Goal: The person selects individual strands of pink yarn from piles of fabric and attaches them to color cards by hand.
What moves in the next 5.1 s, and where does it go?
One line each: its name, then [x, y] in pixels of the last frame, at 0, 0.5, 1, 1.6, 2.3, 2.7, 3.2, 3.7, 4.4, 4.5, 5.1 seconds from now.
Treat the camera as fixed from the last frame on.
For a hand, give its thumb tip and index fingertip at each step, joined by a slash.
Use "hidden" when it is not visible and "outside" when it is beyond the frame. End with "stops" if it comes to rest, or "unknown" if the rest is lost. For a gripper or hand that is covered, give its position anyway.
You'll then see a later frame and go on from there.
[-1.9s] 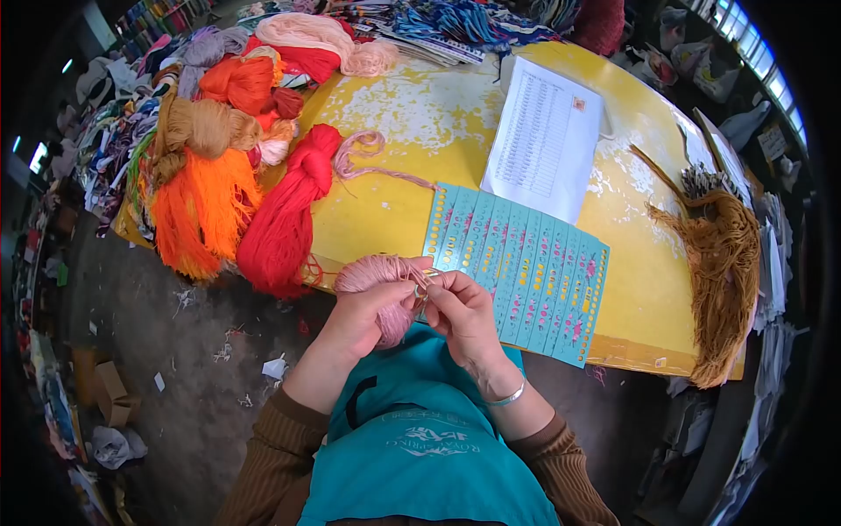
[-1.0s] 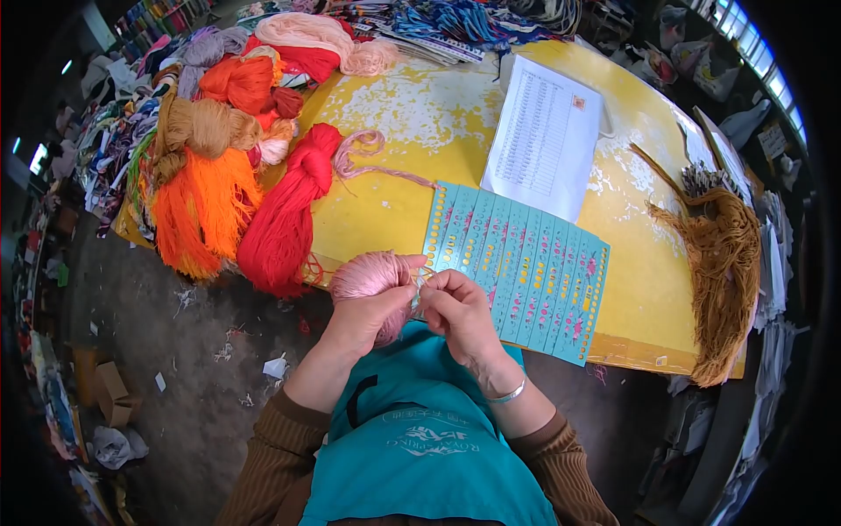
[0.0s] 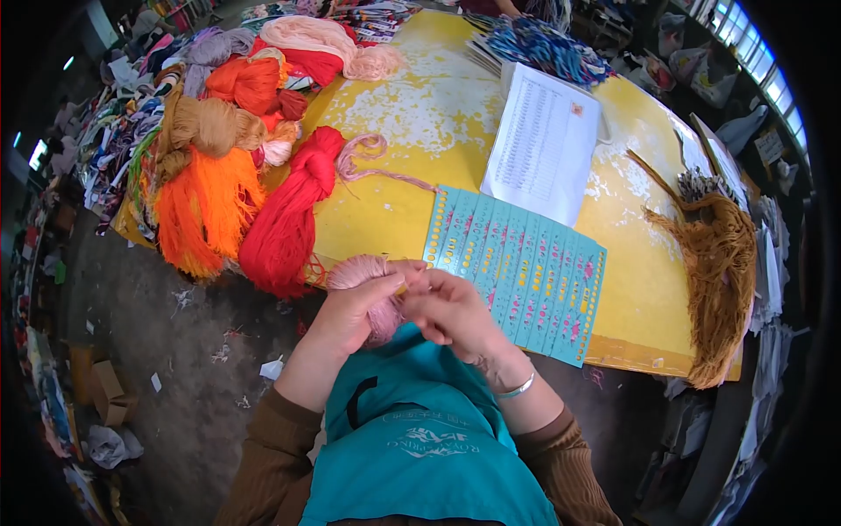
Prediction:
large pink yarn skein: [367, 283] [254, 302] [216, 293] [410, 189] [400, 189] [403, 192] [405, 191] [403, 198] [403, 186] [405, 186] [415, 205]
pink yarn strand bunch: [410, 288] [545, 255] [564, 246] [585, 236] [576, 246] [575, 246] [576, 246] [576, 248] [570, 244] [571, 243] [550, 240]
teal punched color card: [455, 239] [455, 239] [455, 239] [455, 239] [460, 252] [472, 255] [473, 256] [472, 262] [470, 261] [472, 260] [468, 254]
left hand: [391, 273]/[413, 271] [142, 275]/[143, 295] [169, 239]/[182, 217] [475, 187]/[471, 193] [457, 176]/[459, 190] [460, 191]/[460, 187] [458, 193]/[462, 195] [451, 205]/[451, 208] [459, 190]/[454, 200] [462, 181]/[457, 201] [447, 169]/[448, 180]
right hand: [424, 288]/[421, 293] [671, 182]/[669, 200] [710, 207]/[710, 193] [477, 209]/[475, 177] [476, 193]/[476, 195] [474, 195]/[477, 197] [473, 199]/[478, 198] [472, 199]/[474, 192] [458, 194]/[474, 196] [465, 187]/[474, 194] [475, 180]/[469, 195]

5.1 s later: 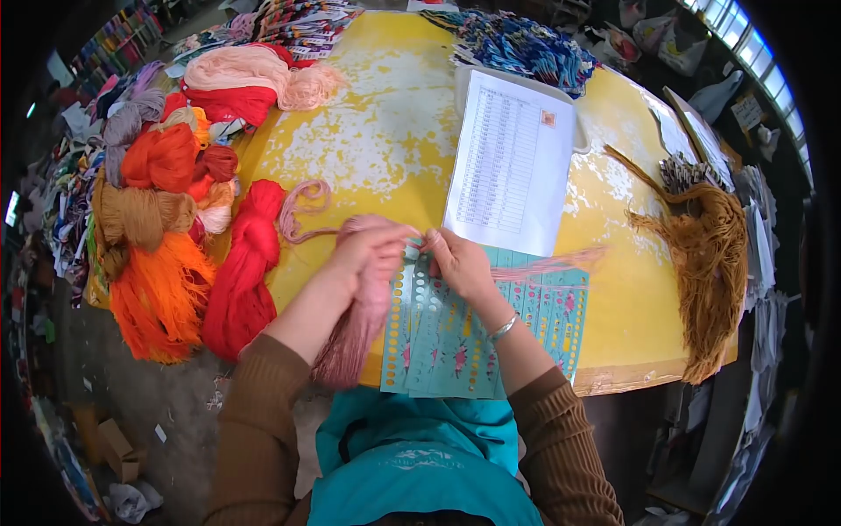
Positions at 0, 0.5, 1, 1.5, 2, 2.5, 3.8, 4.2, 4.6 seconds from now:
large pink yarn skein: [365, 276] [349, 260] [293, 245] [284, 269] [296, 440] [318, 464] [342, 423] [343, 412] [340, 402]
pink yarn strand bunch: [526, 270] [361, 219] [350, 215] [328, 200] stops
teal punched color card: [565, 322] [565, 322] [565, 322] [565, 322] [558, 344] [556, 348] [587, 384] stops
left hand: [397, 226]/[399, 240] [400, 246]/[407, 233] [320, 179]/[322, 187] [254, 181]/[268, 168] [216, 416]/[242, 423] [299, 443]/[318, 450] [373, 423]/[408, 393] [386, 414]/[394, 383] [388, 406]/[390, 374]
right hand: [431, 234]/[427, 247] [428, 237]/[431, 252] [435, 243]/[434, 243] [434, 256]/[435, 242] [569, 387]/[594, 374] [565, 398]/[590, 381] [420, 415]/[414, 415] [406, 414]/[404, 411] [409, 406]/[407, 405]

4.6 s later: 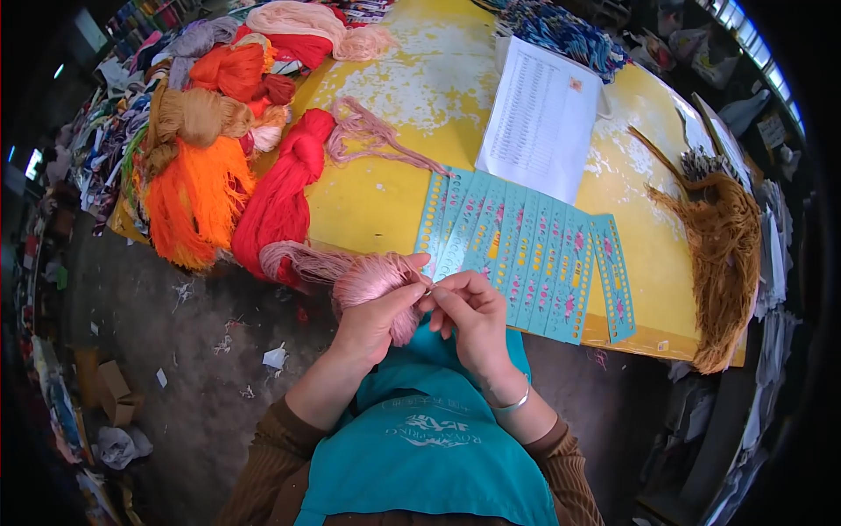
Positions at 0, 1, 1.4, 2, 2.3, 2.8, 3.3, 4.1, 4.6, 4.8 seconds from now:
large pink yarn skein: [371, 281] [374, 281] [378, 284] [377, 282] [367, 282] [366, 283] [336, 274] [187, 336] [300, 192] [391, 183]
pink yarn strand bunch: hidden hidden hidden hidden [424, 257] [412, 274] [402, 280] [687, 261] [661, 233] [620, 221]
left hand: [419, 286]/[424, 260] [394, 265]/[426, 257] [388, 257]/[428, 252] [390, 264]/[431, 258] [380, 261]/[419, 254] [379, 261]/[419, 259] [369, 282]/[383, 279] [98, 308]/[100, 310] [342, 150]/[360, 132] [470, 187]/[475, 171]
right hand: [440, 292]/[438, 291] [438, 274]/[436, 271] [443, 269]/[438, 268] [413, 285]/[416, 283] [440, 272]/[438, 269] [416, 289]/[418, 287] [421, 302]/[425, 296] [786, 225]/[783, 224] [568, 169]/[563, 175] [496, 190]/[490, 194]

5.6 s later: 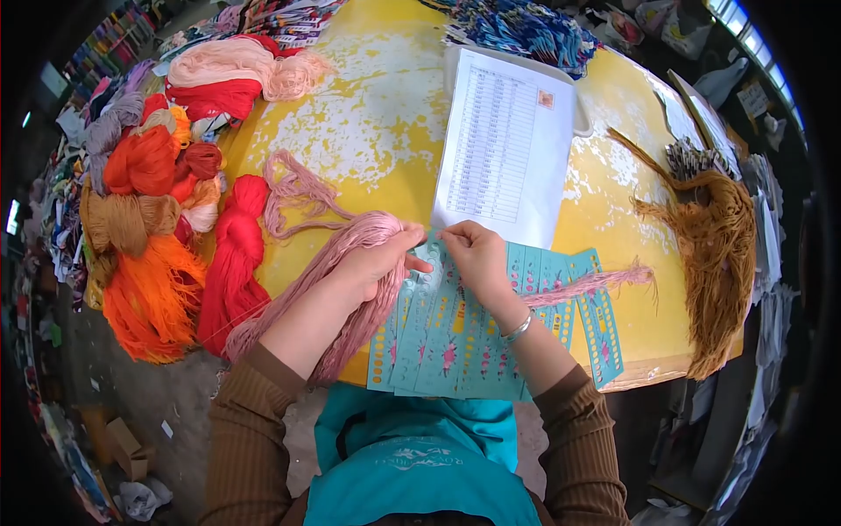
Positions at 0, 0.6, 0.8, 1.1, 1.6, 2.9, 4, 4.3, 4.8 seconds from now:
large pink yarn skein: [344, 255] [362, 250] [363, 246] [356, 246] [350, 245] [356, 247] [251, 300] [252, 373] [272, 386]
pink yarn strand bunch: [585, 285] [583, 287] [584, 286] [585, 284] [573, 281] [340, 195] [348, 217] [316, 191] [316, 191]
teal punched color card: [427, 320] [437, 315] [444, 317] [437, 318] [435, 318] [442, 324] [441, 331] [414, 411] [414, 411]
left hand: [423, 229]/[427, 236] [432, 239]/[432, 229] [436, 238]/[438, 234] [406, 239]/[395, 241] [417, 236]/[416, 248] [417, 243]/[422, 236] [196, 203]/[232, 165] [254, 340]/[321, 272] [321, 376]/[358, 334]
right hand: [448, 236]/[449, 235] [447, 241]/[451, 240] [448, 241]/[452, 238] [442, 243]/[447, 240] [431, 242]/[445, 238] [444, 225]/[436, 246] [441, 239]/[439, 224] [343, 329]/[340, 325] [391, 371]/[388, 379]

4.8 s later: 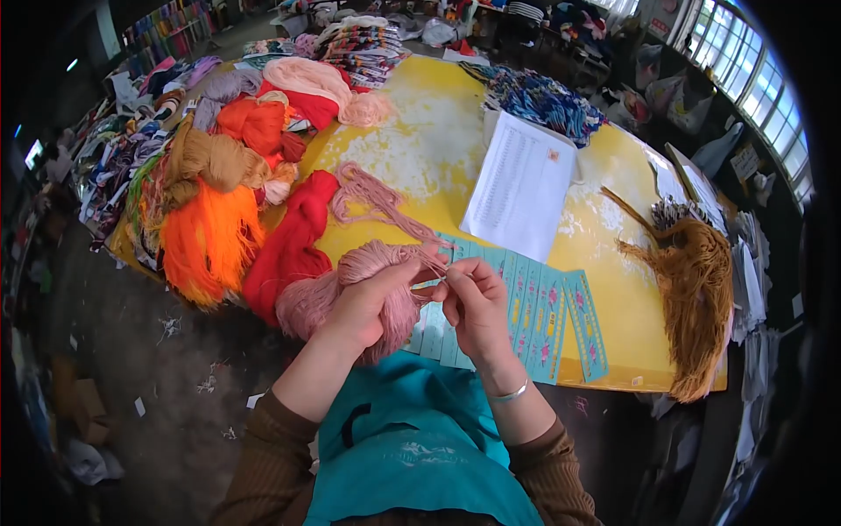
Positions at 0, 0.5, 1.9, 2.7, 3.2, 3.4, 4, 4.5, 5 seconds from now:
large pink yarn skein: [361, 279] [370, 283] [378, 285] [380, 285] [385, 287] [384, 286] stops
left hand: [412, 262]/[434, 250] [434, 280]/[434, 249] [435, 288]/[432, 258] [434, 292]/[433, 259] [418, 277]/[442, 266] [413, 260]/[447, 261] [414, 261]/[449, 264] [421, 266]/[450, 264] [432, 278]/[445, 271]
right hand: [455, 272]/[452, 278] [456, 282]/[457, 286] [450, 291]/[447, 293] [447, 291]/[446, 296] [469, 278]/[463, 278] [438, 289]/[434, 281] [441, 286]/[436, 290] [435, 286]/[436, 288] [444, 288]/[446, 291]

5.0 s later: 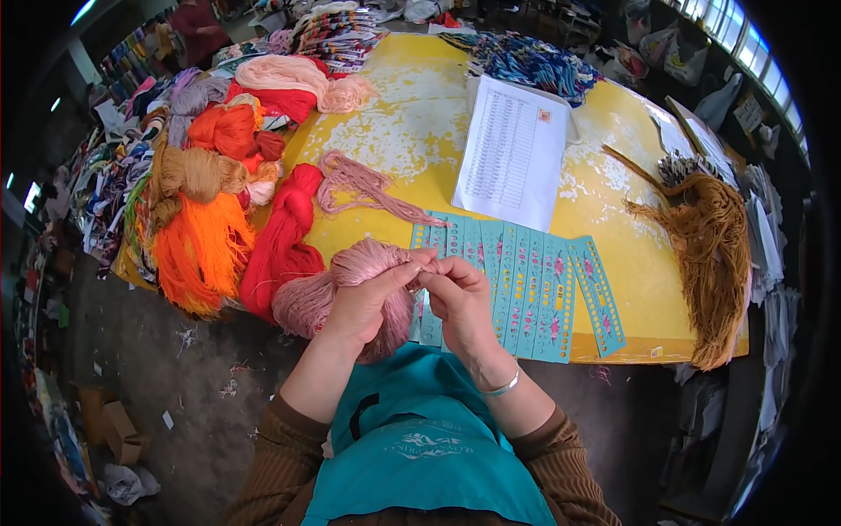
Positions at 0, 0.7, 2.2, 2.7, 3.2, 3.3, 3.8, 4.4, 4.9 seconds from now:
large pink yarn skein: [357, 274] [356, 277] [255, 258] [403, 222] [398, 225] [396, 226] [400, 228] [393, 223] [400, 222]
pink yarn strand bunch: [424, 264] [419, 269] [655, 305] [587, 245] [581, 253] stops
left hand: [411, 265]/[427, 255] [391, 252]/[429, 248] [190, 165]/[201, 147] [481, 221]/[480, 224] [465, 209]/[465, 223] [463, 210]/[464, 222] [468, 222]/[468, 214] [449, 217]/[443, 230] [460, 217]/[456, 228]
right hand: [426, 274]/[428, 277] [409, 278]/[410, 276] [743, 199]/[739, 190] [485, 229]/[480, 198] [481, 219]/[481, 220] [480, 221]/[480, 223] [478, 223]/[481, 221] stops

